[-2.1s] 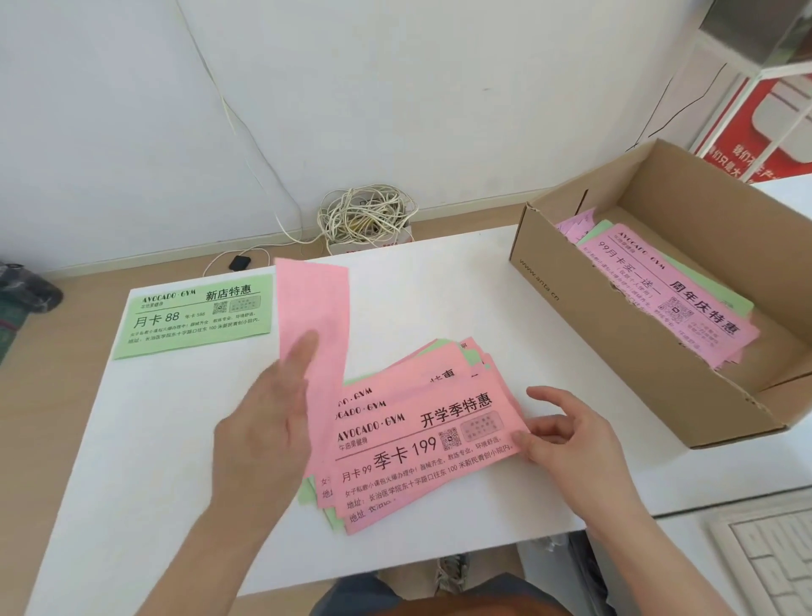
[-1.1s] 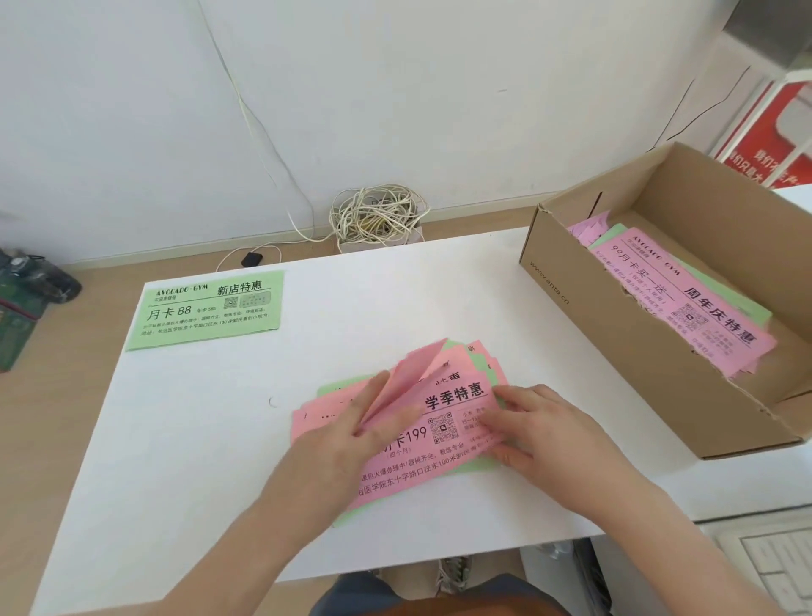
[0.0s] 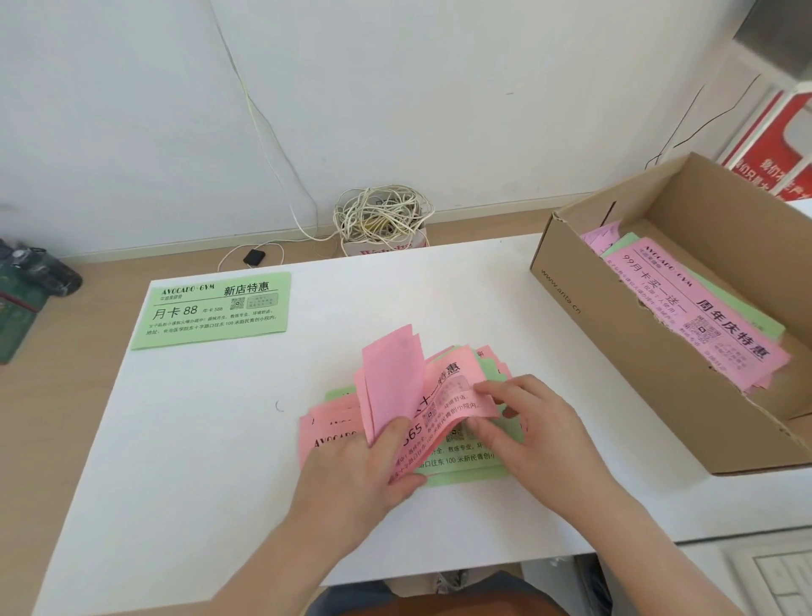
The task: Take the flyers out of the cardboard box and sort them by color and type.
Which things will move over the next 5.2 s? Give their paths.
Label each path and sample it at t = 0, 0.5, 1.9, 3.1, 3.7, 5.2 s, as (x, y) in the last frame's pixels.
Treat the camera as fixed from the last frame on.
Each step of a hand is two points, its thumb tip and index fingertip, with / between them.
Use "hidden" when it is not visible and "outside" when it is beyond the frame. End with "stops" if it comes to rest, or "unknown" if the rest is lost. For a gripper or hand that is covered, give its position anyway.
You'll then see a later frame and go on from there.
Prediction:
pink 199 season-card flyers: (387, 387) (409, 329) (399, 294) (401, 280) stops
pink 365 annual-card flyers: (425, 417) (410, 430) (410, 430) (421, 432) (499, 436) (484, 442)
left hand: (423, 498)/(403, 442) (369, 373)/(398, 360) (336, 294)/(323, 264) (419, 506)/(402, 387) (481, 482)/(456, 449) (449, 466)/(427, 376)
right hand: (469, 418)/(470, 383) (509, 351)/(485, 373) (462, 285)/(454, 246) (464, 453)/(444, 367) (547, 492)/(537, 396) (554, 423)/(532, 418)

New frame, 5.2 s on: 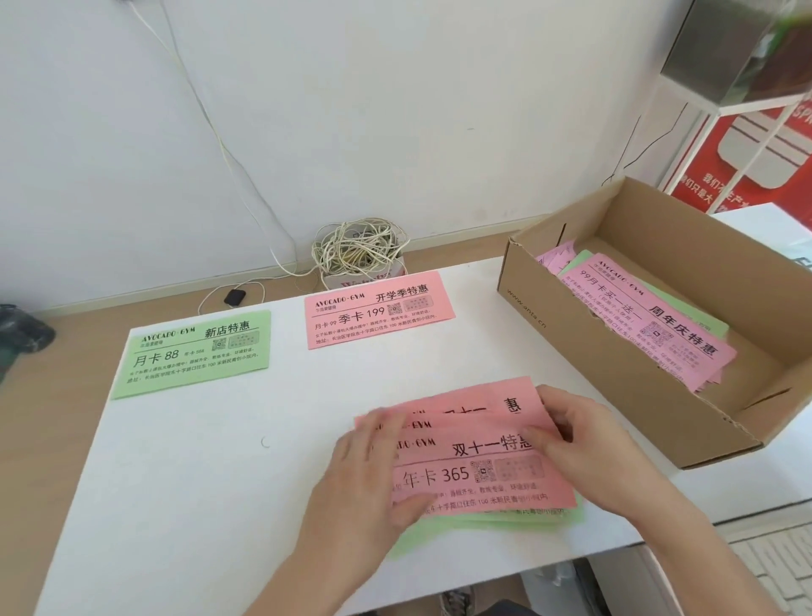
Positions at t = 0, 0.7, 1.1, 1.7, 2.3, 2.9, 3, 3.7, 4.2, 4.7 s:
pink 365 annual-card flyers: (463, 457) (389, 362) (399, 376) (386, 374) stops
green 88 monthly-card flyers: hidden (461, 473) (461, 473) (456, 469) (443, 506) (422, 499) (427, 504) (392, 503) stops
mixed pile of green and pink flyers: (476, 508) (476, 508) (476, 508) (455, 479) (443, 536) stops
left hand: (433, 485)/(406, 399) (344, 385)/(337, 368) (344, 378)/(333, 346) (415, 456)/(397, 399) (360, 597)/(396, 529) (386, 543)/(404, 475) (366, 555)/(387, 490) (367, 590)/(363, 497) (302, 560)/(368, 479) outside/(351, 573)
right hand: (527, 432)/(506, 429) (456, 355)/(460, 307) (460, 354)/(465, 320) (505, 513)/(485, 397) (500, 540)/(485, 460) (485, 477)/(465, 475) (476, 473)/(445, 465) (450, 514)/(459, 474) (450, 585)/(456, 476) (473, 529)/(465, 498)

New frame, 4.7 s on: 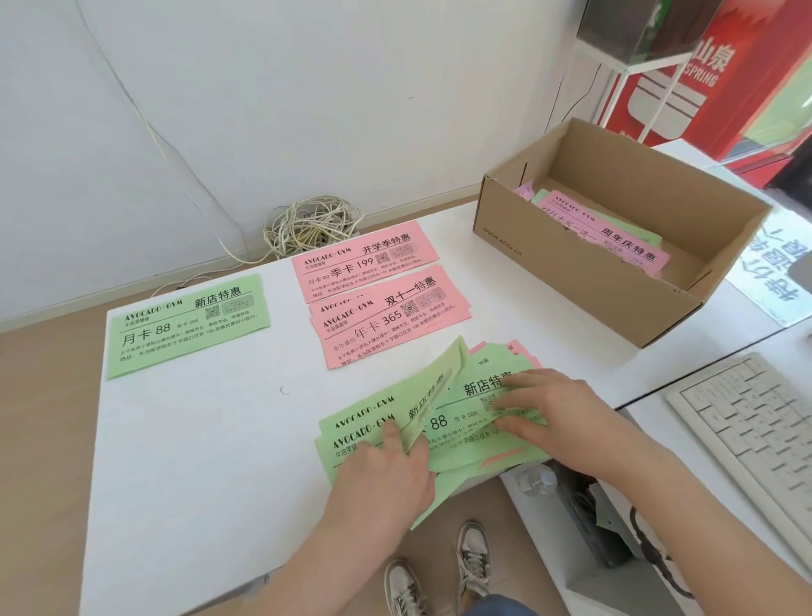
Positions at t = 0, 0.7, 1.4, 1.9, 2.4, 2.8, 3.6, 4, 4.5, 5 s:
green 88 monthly-card flyers: (419, 419) (440, 406) (454, 404) (438, 396) (443, 398) (456, 387) (441, 393) (458, 385) (416, 422) (278, 478)
left hand: (409, 526)/(392, 481) (401, 433)/(404, 369) (457, 444)/(464, 369) (395, 403)/(391, 342) (400, 403)/(392, 343) (421, 419)/(435, 349) (410, 406)/(408, 337) (465, 433)/(450, 346) (343, 472)/(430, 413) (264, 585)/(295, 458)
right hand: (496, 415)/(483, 396) (513, 446)/(516, 364) (523, 357)/(520, 356) (519, 422)/(494, 367) (530, 401)/(501, 381) (515, 364)/(505, 359) (531, 414)/(502, 369) (510, 345)/(500, 345) (453, 346)/(451, 336) (342, 448)/(326, 389)

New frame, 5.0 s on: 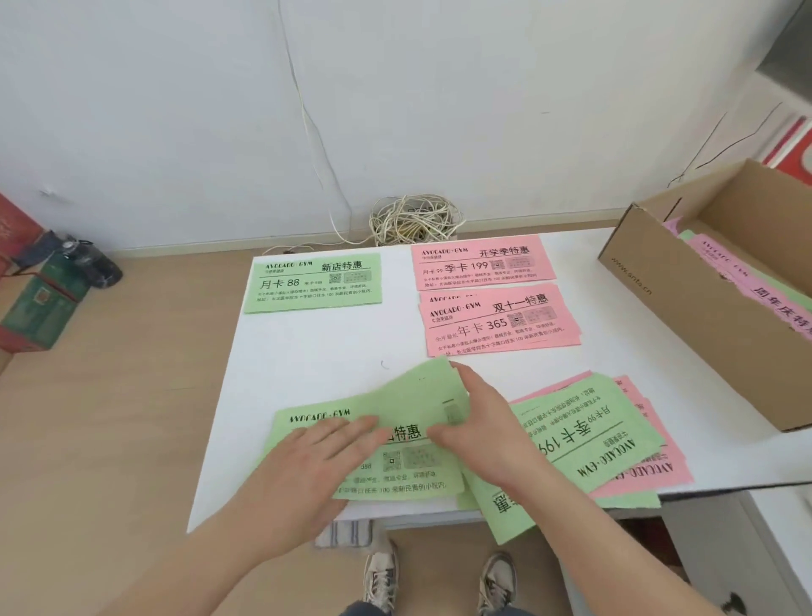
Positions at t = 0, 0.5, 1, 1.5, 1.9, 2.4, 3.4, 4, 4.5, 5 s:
green 88 monthly-card flyers: (374, 438) (337, 372) (325, 379) (320, 340) (303, 320) (306, 281) (319, 288) stops
green 199 season-card flyers: (558, 445) (558, 445) (558, 445) (558, 445) (558, 445) (558, 445) (552, 443) (561, 421) (569, 461) (633, 397)
green 199 season-card flyers: hidden hidden hidden hidden hidden hidden hidden (516, 462) (516, 462) (558, 452)
left hand: (335, 529)/(388, 426) (287, 374)/(279, 317) (269, 393)/(270, 373) (266, 361)/(260, 332) (248, 312)/(242, 295) (270, 295)/(266, 270) (524, 526)/(516, 515) (645, 548)/(629, 518) (503, 425)/(501, 414) (557, 505)/(540, 445)
right hand: (434, 430)/(429, 372) (388, 380)/(383, 354) (388, 396)/(370, 357) (374, 364)/(376, 315) (365, 320)/(380, 280) (354, 313)/(359, 273) (579, 494)/(589, 418) (614, 481)/(587, 457) (654, 465)/(638, 441) (725, 414)/(723, 424)

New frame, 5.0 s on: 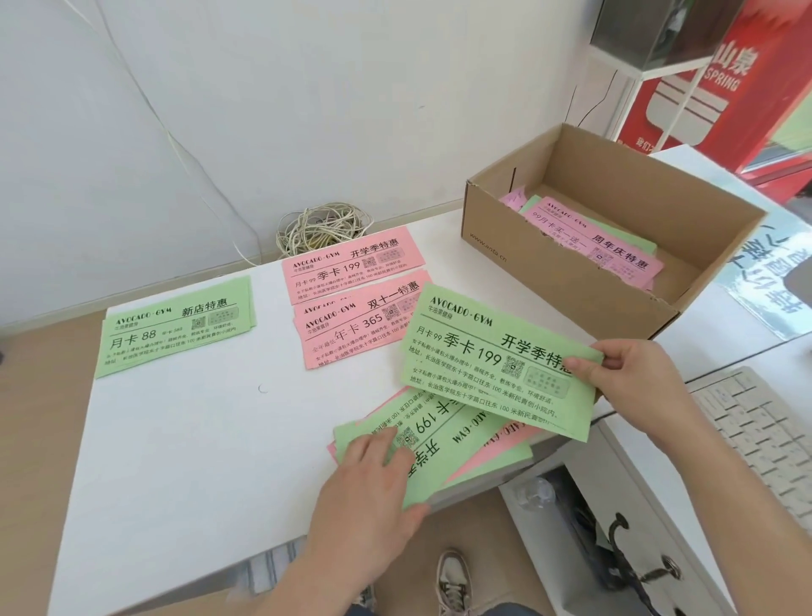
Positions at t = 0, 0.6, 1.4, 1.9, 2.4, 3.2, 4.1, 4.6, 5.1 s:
green 199 season-card flyers: (499, 361) (536, 303) (415, 378) (425, 378) (426, 379) (427, 365) (350, 393) (144, 417) (154, 410)
green 199 season-card flyers: (425, 434) (386, 374) (424, 448) (435, 450) (414, 455) (374, 460) (379, 474) stops
left hand: (435, 485)/(417, 431) (319, 428)/(325, 415) (503, 420)/(493, 388) (452, 532)/(448, 493) (417, 485)/(411, 497) (370, 507)/(370, 511) (265, 402)/(272, 386) (3, 447)/(18, 436) (91, 437)/(47, 403)
right hand: (565, 358)/(565, 367) (599, 352)/(595, 356) (495, 372)/(485, 371) (506, 390)/(491, 374) (498, 383)/(491, 371) (512, 362)/(498, 361) (421, 347)/(426, 349) (284, 363)/(265, 364) (239, 370)/(233, 341)

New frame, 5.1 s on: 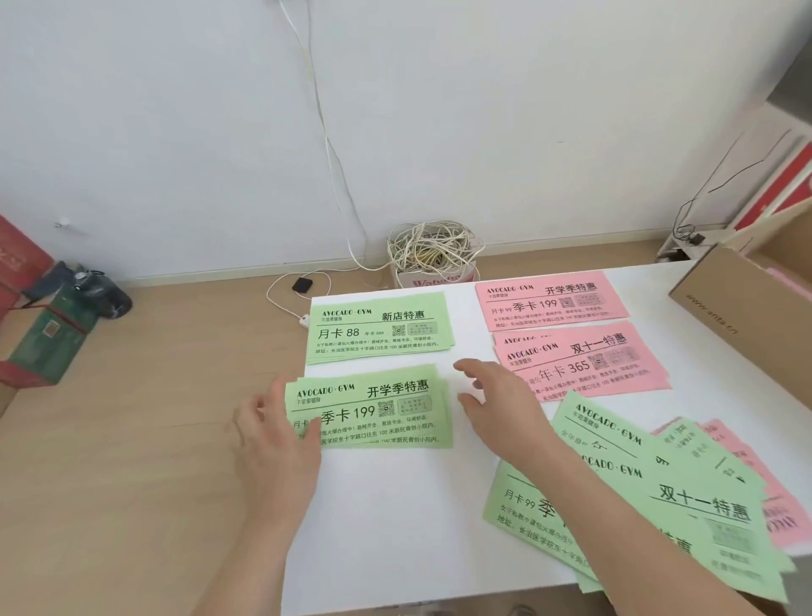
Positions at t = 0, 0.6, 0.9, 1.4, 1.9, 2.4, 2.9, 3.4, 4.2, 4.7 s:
green 199 season-card flyers: (558, 527) (579, 530) (570, 524) (580, 502) (571, 487) (520, 433) (546, 507) (546, 507) (392, 423) (380, 421)
left hand: (317, 422)/(289, 382) (583, 571)/(586, 509) (563, 566)/(562, 544) (562, 495)/(605, 471) (592, 539)/(577, 530) (566, 493)/(556, 505) (518, 585)/(546, 576) (430, 529)/(374, 385) (310, 422)/(293, 382) (341, 425)/(288, 378)
right hand: (464, 391)/(455, 360) outside/(667, 499) outside/(663, 514) outside/(681, 512) (717, 515)/(689, 510) (728, 474)/(676, 465) (617, 494)/(607, 458) (592, 443)/(555, 416) (429, 363)/(416, 327) (416, 441)/(430, 376)

